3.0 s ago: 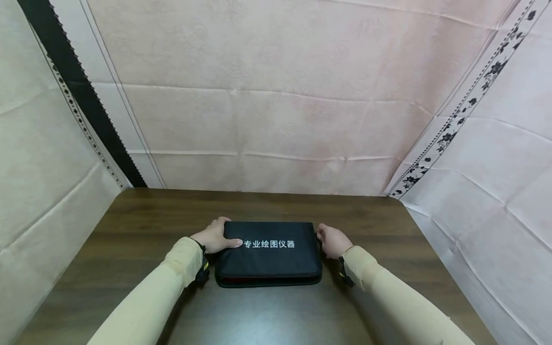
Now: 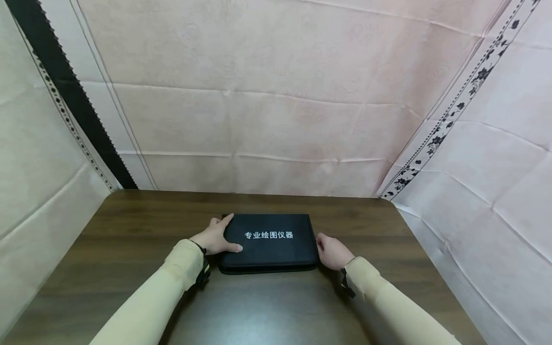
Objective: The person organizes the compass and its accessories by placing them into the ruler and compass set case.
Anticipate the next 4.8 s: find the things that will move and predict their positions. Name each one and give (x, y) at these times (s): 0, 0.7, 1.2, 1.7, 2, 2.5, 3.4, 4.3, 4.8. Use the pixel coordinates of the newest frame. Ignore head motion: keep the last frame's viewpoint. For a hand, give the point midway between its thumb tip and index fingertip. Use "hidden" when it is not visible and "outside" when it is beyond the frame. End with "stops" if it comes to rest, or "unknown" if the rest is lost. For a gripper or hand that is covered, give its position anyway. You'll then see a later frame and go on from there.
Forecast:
left hand: (235, 230) (235, 229) (235, 230) (235, 230) (235, 230) (235, 230) (239, 237) (238, 255) (232, 255)
right hand: (316, 247) (317, 265) (304, 275) (282, 277) (273, 278) (254, 279) (301, 224) (300, 232) (300, 231)

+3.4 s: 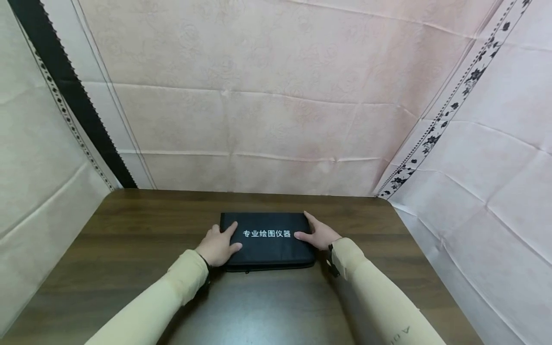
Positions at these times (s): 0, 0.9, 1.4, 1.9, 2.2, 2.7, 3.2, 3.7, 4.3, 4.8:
left hand: (237, 235) (237, 252) (230, 252) (219, 254) (215, 251) (214, 251) (214, 252) (211, 260) (205, 266) (198, 265)
right hand: (299, 222) (297, 230) (298, 230) (297, 230) (298, 230) (297, 230) (297, 230) (297, 230) (292, 233) (292, 237)

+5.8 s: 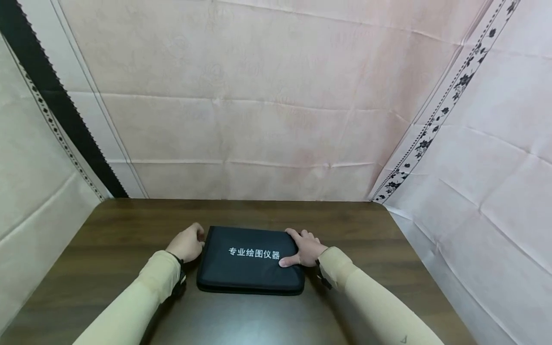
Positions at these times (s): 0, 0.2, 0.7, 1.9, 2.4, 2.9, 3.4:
right hand: (281, 245) (281, 245) (290, 235) stops

